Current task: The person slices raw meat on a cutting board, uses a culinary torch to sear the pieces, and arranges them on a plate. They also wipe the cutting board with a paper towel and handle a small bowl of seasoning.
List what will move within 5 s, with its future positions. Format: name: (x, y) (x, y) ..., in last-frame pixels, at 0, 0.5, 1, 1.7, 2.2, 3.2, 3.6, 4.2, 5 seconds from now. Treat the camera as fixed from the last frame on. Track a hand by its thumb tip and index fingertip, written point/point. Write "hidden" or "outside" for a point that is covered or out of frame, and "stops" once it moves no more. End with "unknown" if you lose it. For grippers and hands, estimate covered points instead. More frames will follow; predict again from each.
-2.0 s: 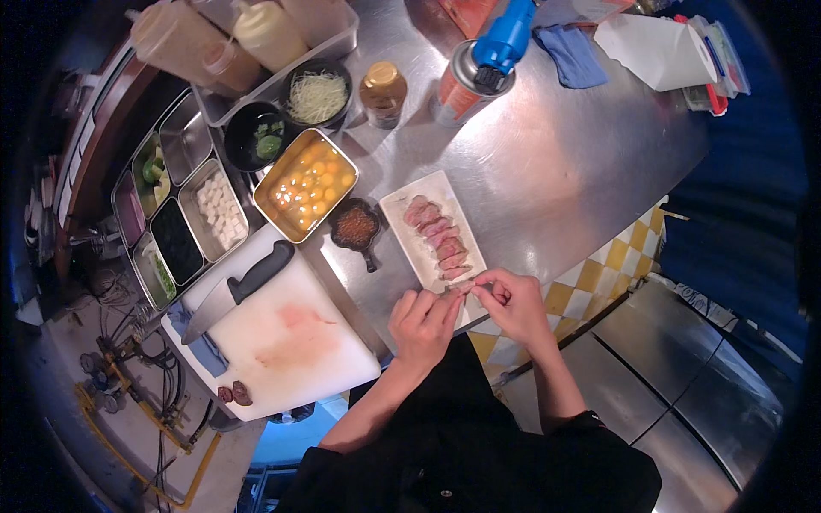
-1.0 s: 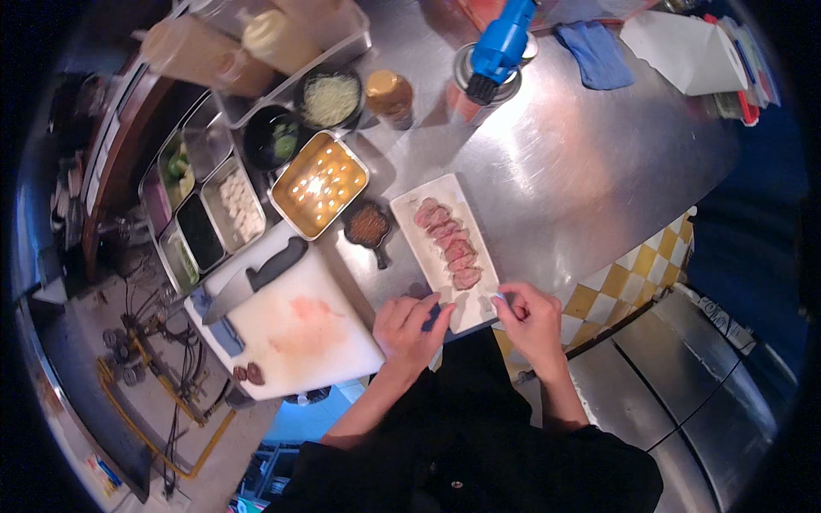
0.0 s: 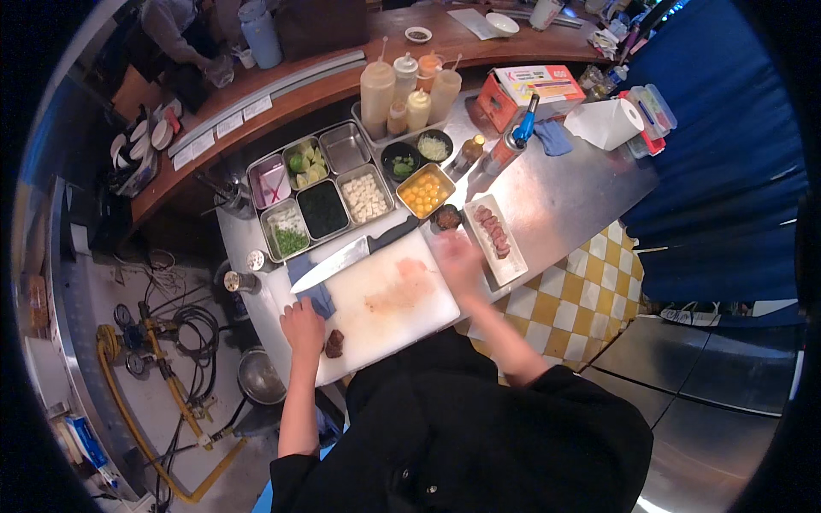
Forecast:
culinary torch with blue head and gas can: (505, 150) (511, 144) (557, 275) (572, 302) (553, 258) (547, 254) (552, 263) (557, 272) (559, 276)
left hand: (312, 315)/(311, 312) (388, 315)/(379, 307) (565, 291)/(541, 291) (518, 317)/(508, 339) (397, 401)/(401, 421) (399, 414)/(403, 428) stops
right hand: (440, 246)/(440, 246) (495, 145)/(524, 125) (552, 289)/(565, 247) (563, 315)/(554, 281) (546, 264)/(534, 244) (538, 262)/(524, 241) (543, 269)/(529, 248) (546, 284)/(535, 262) (547, 291)/(536, 267)

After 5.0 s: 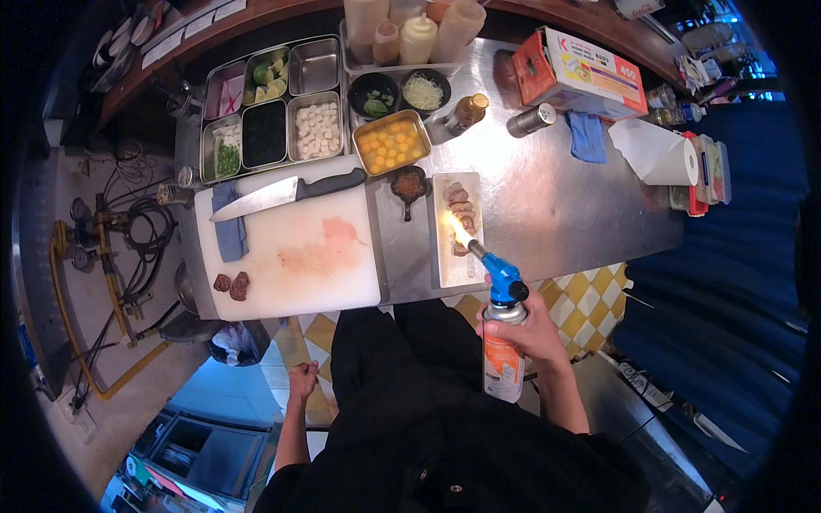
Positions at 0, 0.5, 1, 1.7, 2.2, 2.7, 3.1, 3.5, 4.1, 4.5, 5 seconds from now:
culinary torch with blue head and gas can: (505, 318) (510, 333) (509, 333) (505, 345) (522, 411) (565, 193) (515, 118) stops
glass shaker with metal cap: (189, 178) (189, 178) (189, 178) (189, 178) (189, 178) (189, 178) (189, 178) (189, 178) (189, 178) (193, 160) (185, 167)
left hand: (315, 361)/(315, 374) (312, 362)/(312, 374) (310, 359)/(310, 372) (397, 364)/(390, 346) (497, 403)/(532, 403) (322, 337)/(323, 321) (240, 246)/(235, 243) (244, 255)/(238, 255) (183, 188)/(170, 171) (205, 156)/(197, 138) (235, 141)/(237, 134)
right hand: (484, 327)/(489, 286) (487, 344)/(493, 300) (486, 345)/(493, 307) (477, 360)/(484, 320) (502, 413)/(502, 357) (544, 176)/(586, 162) (500, 105)/(531, 103) (452, 181)/(471, 170) (284, 278)/(281, 264) (456, 329)/(463, 322) (444, 352)/(452, 344)

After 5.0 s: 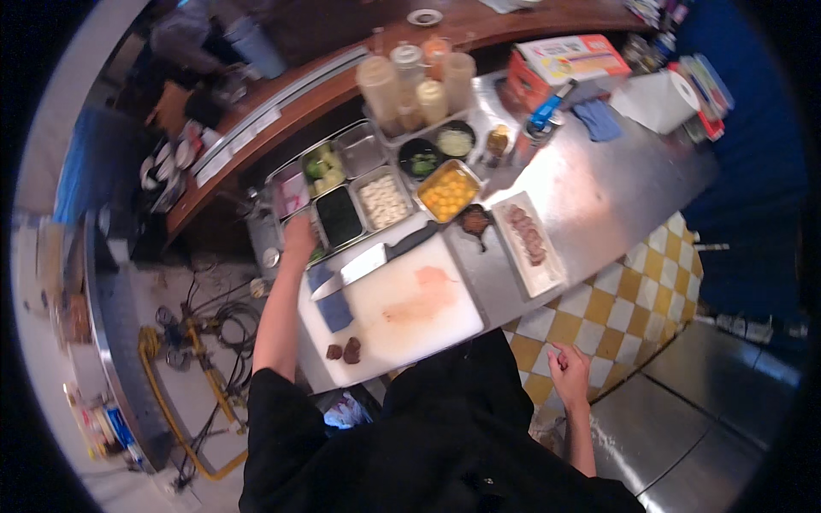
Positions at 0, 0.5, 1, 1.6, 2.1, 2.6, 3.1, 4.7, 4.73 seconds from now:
clear jar of fried garlic: hidden hidden hidden (79, 311) (61, 304) (478, 452) (603, 238) (599, 207) (599, 207)
white jar lid: hidden hidden hidden (55, 308) (45, 299) (460, 444) (528, 219) (505, 291) (506, 291)
left hand: (308, 234)/(308, 228) (307, 220)/(310, 215) (350, 209)/(333, 213) (57, 301)/(55, 323) (51, 288)/(36, 313) (459, 469)/(499, 410) (581, 208)/(549, 226) (508, 289)/(496, 277) (508, 289)/(496, 277)
right hand: (551, 356)/(556, 346) (563, 337)/(568, 327) (586, 306)/(588, 298) (551, 306)/(555, 297) (487, 353)/(491, 339) (465, 460)/(454, 386) (583, 247)/(619, 222) (628, 199)/(627, 201) (628, 198)/(627, 201)

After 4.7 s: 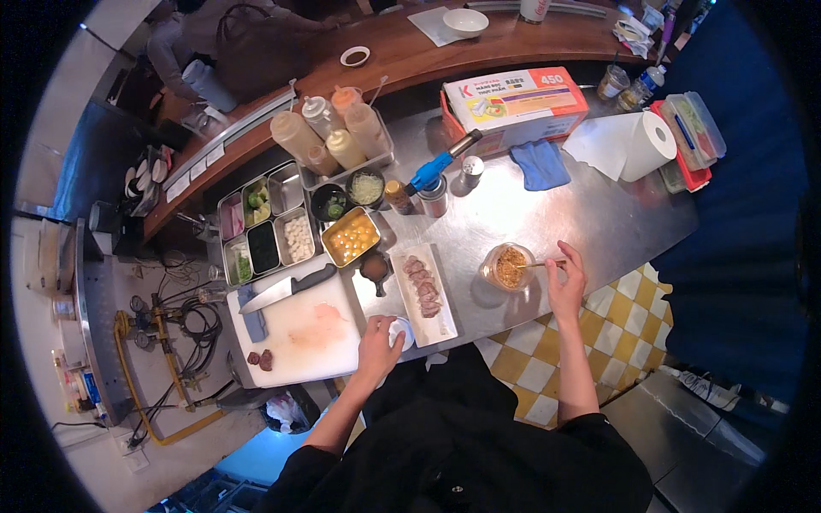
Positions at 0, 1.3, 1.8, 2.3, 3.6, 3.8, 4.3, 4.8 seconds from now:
clear jar of fried garlic: (507, 268) (507, 268) (507, 268) (523, 271) (439, 408) (408, 455) (394, 424) (391, 447)
white jar lid: (400, 335) (395, 331) (382, 330) (531, 260) (401, 424) (376, 473) (344, 436) (373, 473)
left hand: (402, 334)/(394, 320) (401, 349)/(394, 312) (395, 345)/(378, 312) (539, 284)/(525, 238) (430, 454)/(426, 411) (388, 493)/(409, 475) (368, 464)/(359, 433) (380, 494)/(396, 489)
right hand: (549, 262)/(549, 263) (472, 332)/(475, 333) (509, 337)/(512, 336) (532, 282)/(546, 253) (424, 453)/(441, 363) (411, 477)/(362, 401) (397, 437)/(361, 376) (412, 429)/(377, 369)

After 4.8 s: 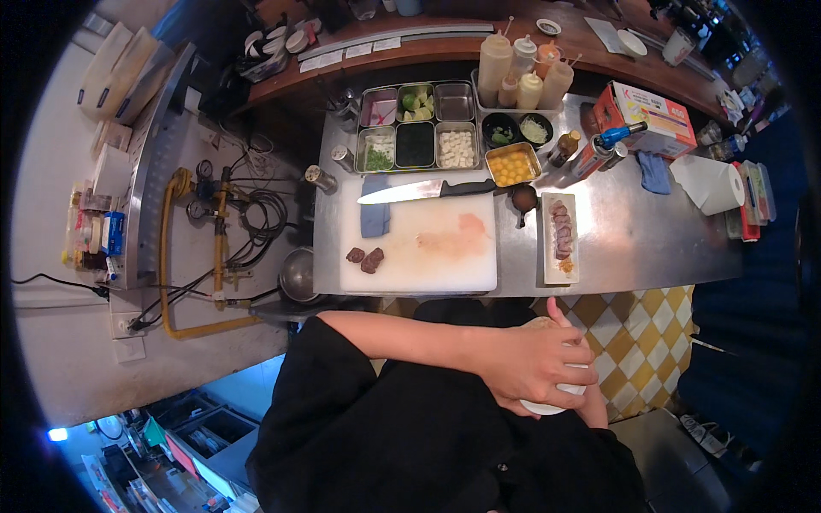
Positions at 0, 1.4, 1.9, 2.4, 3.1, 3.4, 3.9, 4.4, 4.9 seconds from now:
white rectangular plate: (561, 239) (561, 239) (561, 239) (561, 239) (550, 244) (599, 276) (688, 135) (589, 35) (576, 30)
thin slice of meat: (563, 254) (563, 254) (563, 254) (563, 254) (551, 260) (597, 291) (683, 150) (582, 43) (570, 41)
clear jar of fried garlic: (549, 359) (545, 331) (541, 292) (518, 285) (514, 292) (524, 283) (519, 272) stops
white jar lid: (549, 378) (547, 336) (511, 257) (511, 265) (503, 277) (516, 279) (518, 274) (518, 275) (522, 280)
left hand: (540, 410)/(582, 390) (550, 355)/(586, 330) (539, 254)/(532, 228) (526, 310)/(557, 268) (521, 296)/(535, 270) (533, 294)/(542, 268) (541, 281)/(541, 260) (538, 276)/(539, 258) (542, 283)/(541, 263)
right hand: (599, 328)/(544, 280) (565, 282)/(520, 277) (533, 326)/(593, 282) (555, 264)/(523, 251) (554, 286)/(565, 277) (605, 315)/(612, 305) (699, 175)/(699, 163) (591, 54)/(596, 51) (571, 51)/(573, 49)

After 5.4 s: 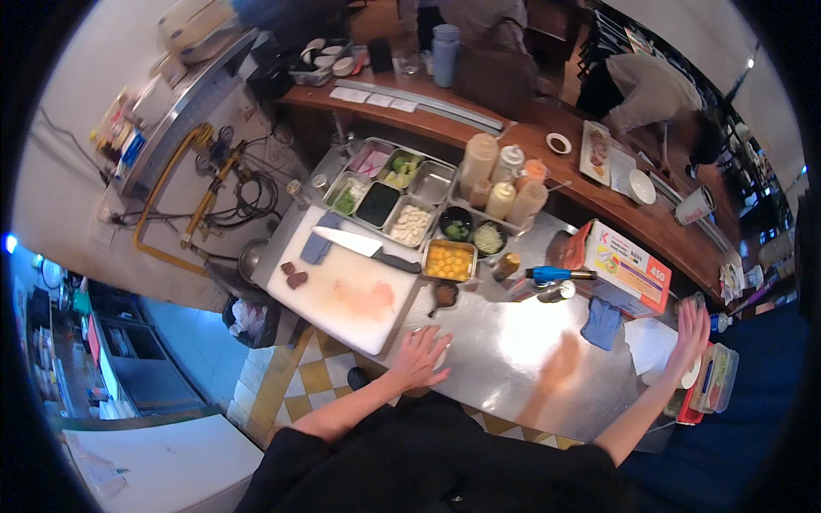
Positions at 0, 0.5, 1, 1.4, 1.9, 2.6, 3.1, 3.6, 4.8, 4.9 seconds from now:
clear jar of fried garlic: (428, 349) (350, 364) (237, 303) (222, 281) (172, 76) (181, 72) stops
white jar lid: (426, 355) (328, 362) (219, 298) (203, 275) (152, 67) (167, 58) stops
glass shaker with dark seasoning: (298, 194) (298, 194) (298, 194) (301, 190) (306, 185) (326, 187) stops
glass shaker with metal cap: (318, 183) (318, 183) (311, 183) (335, 171) (327, 167) stops
smaller seared meat chunk: (289, 268) (289, 268) (289, 268) (289, 268) (289, 268) (289, 268) (301, 270) (296, 275) (310, 236) (308, 237)
larger seared meat chunk: (298, 280) (298, 280) (298, 280) (298, 280) (298, 280) (298, 280) (303, 279) (302, 284) (318, 221) (315, 220)
left hand: (446, 369)/(450, 336) (337, 384)/(335, 341) (230, 306)/(213, 276) (214, 279)/(200, 249) (171, 67)/(157, 49) (221, 63)/(219, 56) (301, 282)/(297, 267) (297, 285)/(292, 273) (310, 246)/(304, 236) (306, 246)/(298, 234)
right hand: (695, 320)/(696, 307) (349, 399)/(362, 378) (289, 218)/(289, 189) (330, 180)/(329, 171) (288, 192)/(293, 178) (375, 332)/(386, 326) (320, 291)/(323, 273) (314, 297)/(309, 280) (328, 217)/(322, 213) (335, 216)/(327, 207)

